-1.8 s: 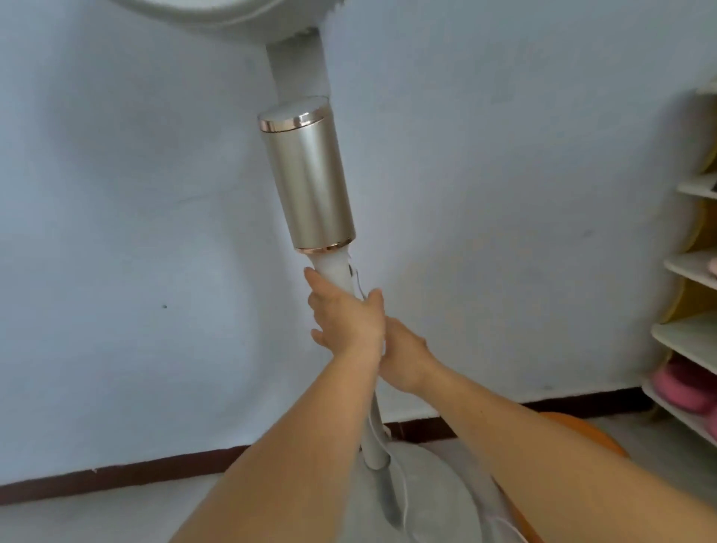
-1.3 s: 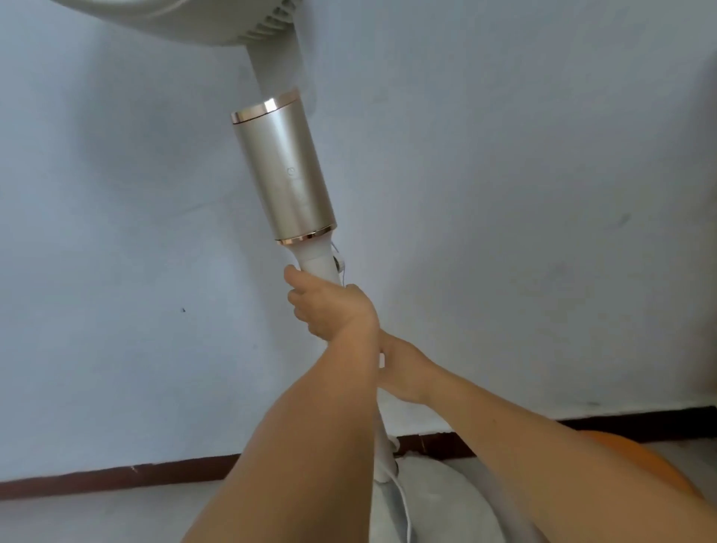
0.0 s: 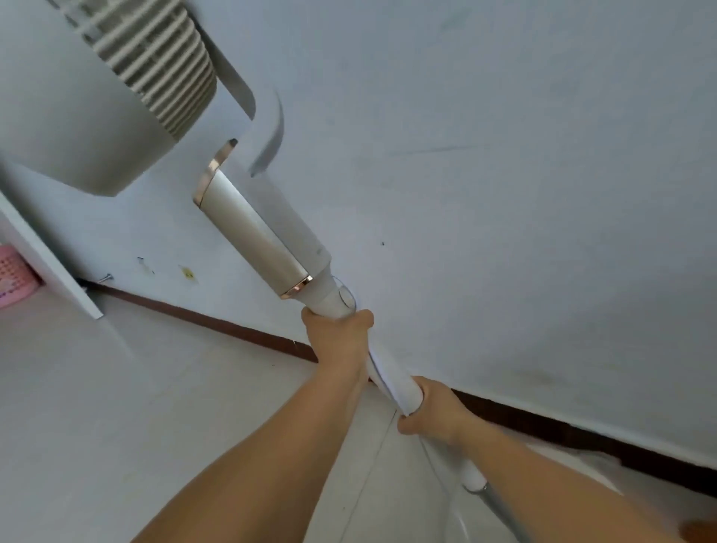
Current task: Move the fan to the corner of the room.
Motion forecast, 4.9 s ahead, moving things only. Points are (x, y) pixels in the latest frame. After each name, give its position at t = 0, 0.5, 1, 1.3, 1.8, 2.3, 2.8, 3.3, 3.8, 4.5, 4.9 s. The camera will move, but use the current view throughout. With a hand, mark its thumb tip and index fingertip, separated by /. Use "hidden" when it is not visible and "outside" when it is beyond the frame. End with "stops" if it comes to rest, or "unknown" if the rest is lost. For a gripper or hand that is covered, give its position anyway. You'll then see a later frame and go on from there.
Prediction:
white pedestal fan: (300, 274) (73, 208) outside outside outside outside hidden hidden hidden hidden hidden
white power cord: (420, 437) (162, 413) hidden hidden outside outside outside hidden hidden hidden hidden
left hand: (368, 318)/(338, 305) (168, 237)/(129, 214) outside outside outside outside unknown
right hand: (395, 430)/(392, 394) (247, 419)/(256, 379) outside outside outside outside outside unknown

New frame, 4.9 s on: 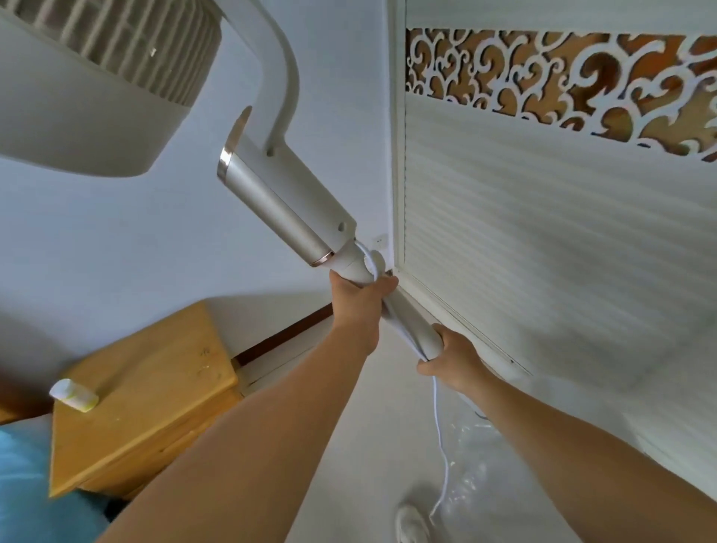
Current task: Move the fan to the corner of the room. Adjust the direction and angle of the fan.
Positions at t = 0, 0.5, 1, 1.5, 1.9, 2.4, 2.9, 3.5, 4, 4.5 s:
white pedestal fan: (332, 244) (295, 192) (296, 229) (298, 251) (301, 251) (310, 239) (313, 240) (315, 244) (312, 237) (309, 228)
white power cord: (437, 414) (343, 270) (308, 291) (306, 319) (308, 314) (314, 305) (320, 302) (290, 289) stops
left hand: (398, 283)/(369, 259) (332, 213)/(315, 201) (315, 248)/(304, 235) (314, 274)/(304, 259) (315, 273)/(306, 259) (322, 262)/(313, 249) (325, 261)/(316, 249) (331, 267)/(316, 253) (296, 225)/(293, 223) (296, 208)/(307, 216)
right hand: (418, 367)/(429, 348) (343, 274)/(348, 260) (315, 292)/(319, 283) (309, 300)/(313, 293) (309, 301)/(312, 293) (315, 295)/(317, 289) (317, 295)/(319, 288) (331, 279)/(332, 267) (305, 229)/(328, 223) (305, 206)/(310, 217)

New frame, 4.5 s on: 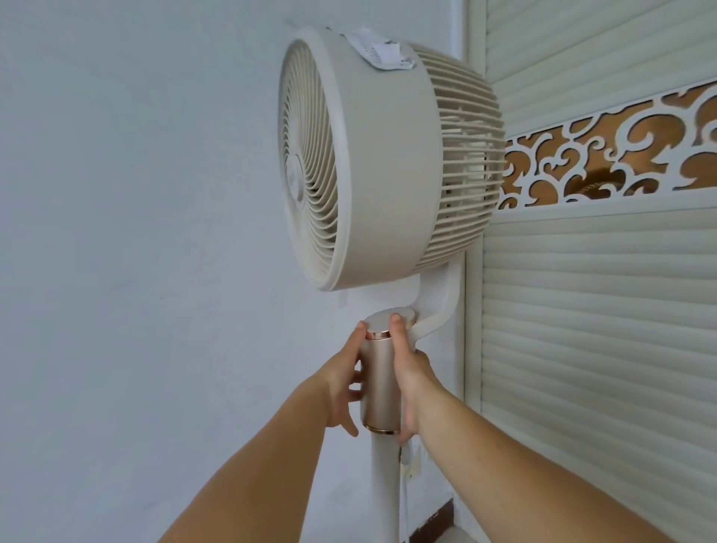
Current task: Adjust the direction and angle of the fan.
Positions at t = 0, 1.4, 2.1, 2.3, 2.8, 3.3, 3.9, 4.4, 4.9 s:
white pedestal fan: (387, 375) (349, 402) (291, 408) (289, 408) (290, 418) (205, 425) (204, 416) (197, 405) outside
white power cord: (404, 493) (404, 493) (404, 493) (404, 493) (404, 493) (404, 493) (404, 493) (404, 493) outside
left hand: (367, 324)/(372, 356) (321, 349)/(350, 386) (266, 356)/(283, 396) (263, 360)/(299, 411) (266, 372)/(296, 420) (170, 390)/(203, 436) (184, 371)/(193, 421) (133, 409)/(179, 439) outside
right hand: (395, 313)/(384, 354) (369, 330)/(348, 378) (310, 328)/(293, 383) (307, 332)/(284, 390) (312, 345)/(293, 392) (222, 348)/(205, 393) (223, 342)/(199, 391) (251, 362)/(227, 403) (322, 502)/outside

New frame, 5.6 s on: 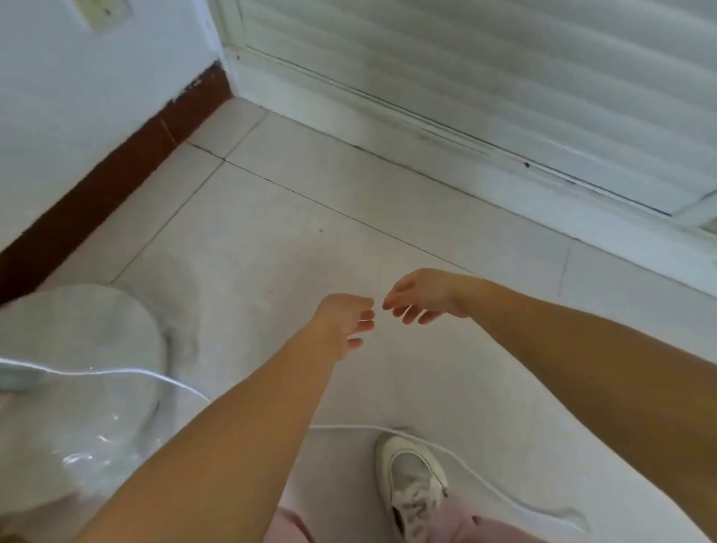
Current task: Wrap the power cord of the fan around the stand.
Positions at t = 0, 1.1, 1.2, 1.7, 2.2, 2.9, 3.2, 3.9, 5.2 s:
white power cord: (336, 427) (445, 430) (459, 399) (391, 306) (249, 275) (266, 299) (265, 297) (252, 290) (220, 303)
left hand: (373, 303)/(374, 305) (455, 418)/(455, 407) (451, 388)/(445, 374) (346, 282)/(348, 282) (245, 327)/(249, 319) (260, 333)/(262, 328) (262, 331)/(262, 325) (212, 317)/(233, 322) (221, 310)/(220, 290)
right hand: (384, 303)/(385, 309) (457, 436)/(454, 433) (447, 391)/(442, 389) (437, 338)/(439, 341) (299, 256)/(300, 244) (297, 321)/(315, 327) (291, 318)/(296, 323) (242, 259)/(236, 267) (220, 307)/(218, 321)

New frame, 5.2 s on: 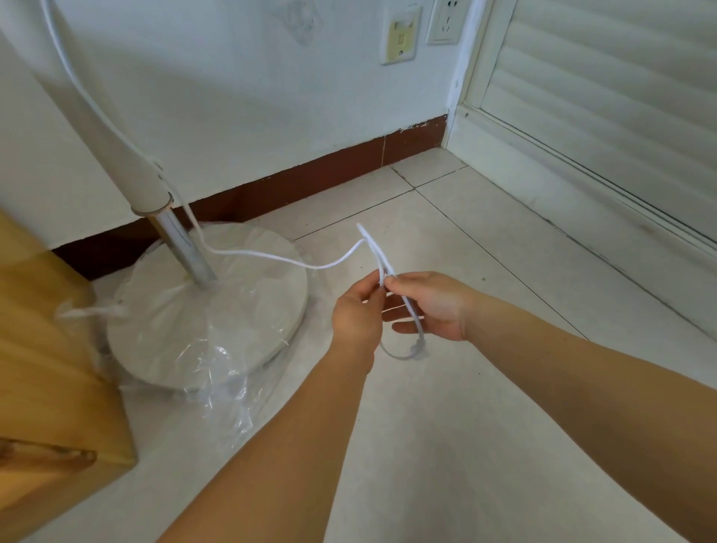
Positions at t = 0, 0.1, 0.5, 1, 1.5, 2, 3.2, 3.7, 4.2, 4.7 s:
white power cord: (387, 274) (398, 274) (403, 268) (402, 256) (361, 249) (350, 248) (264, 213) (251, 217) (233, 136) (172, 70)
left hand: (382, 283)/(387, 266) (386, 285)/(392, 265) (348, 278)/(360, 255) (339, 263)/(339, 278) (305, 208)/(318, 191) (310, 185)/(315, 160) (227, 216)/(247, 219) (234, 223)/(239, 182) (199, 162)/(232, 133) (271, 43)/(272, 42)
right hand: (382, 280)/(372, 293) (381, 279)/(373, 295) (387, 273)/(401, 283) (396, 261)/(425, 294) (338, 270)/(328, 268) (337, 245)/(336, 266) (255, 212)/(242, 227) (230, 207)/(212, 218) (219, 146)/(229, 185) (246, 107)/(246, 99)

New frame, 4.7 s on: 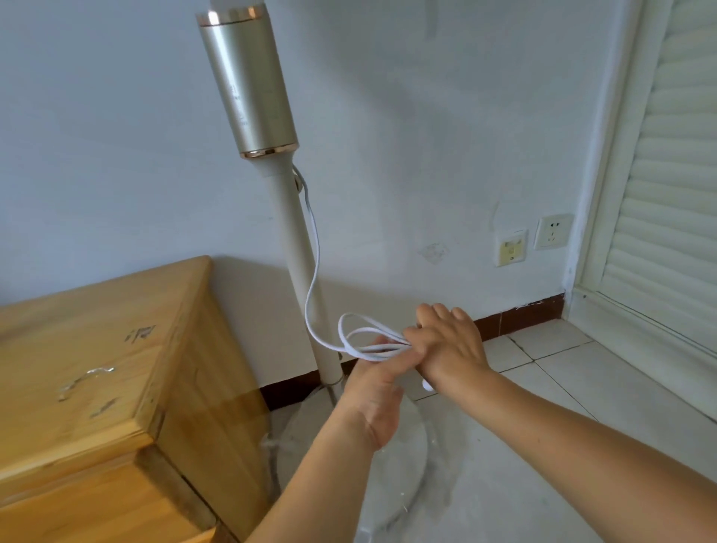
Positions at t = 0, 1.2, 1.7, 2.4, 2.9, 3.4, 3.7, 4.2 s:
white power cord: (375, 341) (390, 283) (374, 242) (336, 209) (316, 212) (308, 223) (306, 233) (294, 240)
left hand: (428, 350)/(426, 336) (349, 281)/(366, 295) (338, 247)/(352, 254) (347, 213)/(342, 221) (320, 227)/(336, 229) (307, 229)/(316, 251) (233, 262)/(255, 267) (168, 362)/(109, 349)
right hand: (405, 350)/(405, 342) (404, 255)/(396, 258) (349, 223)/(340, 232) (308, 174)/(310, 206) (302, 188)/(301, 203) (294, 206)/(300, 212) (295, 205)/(299, 210) (285, 211)/(288, 217)

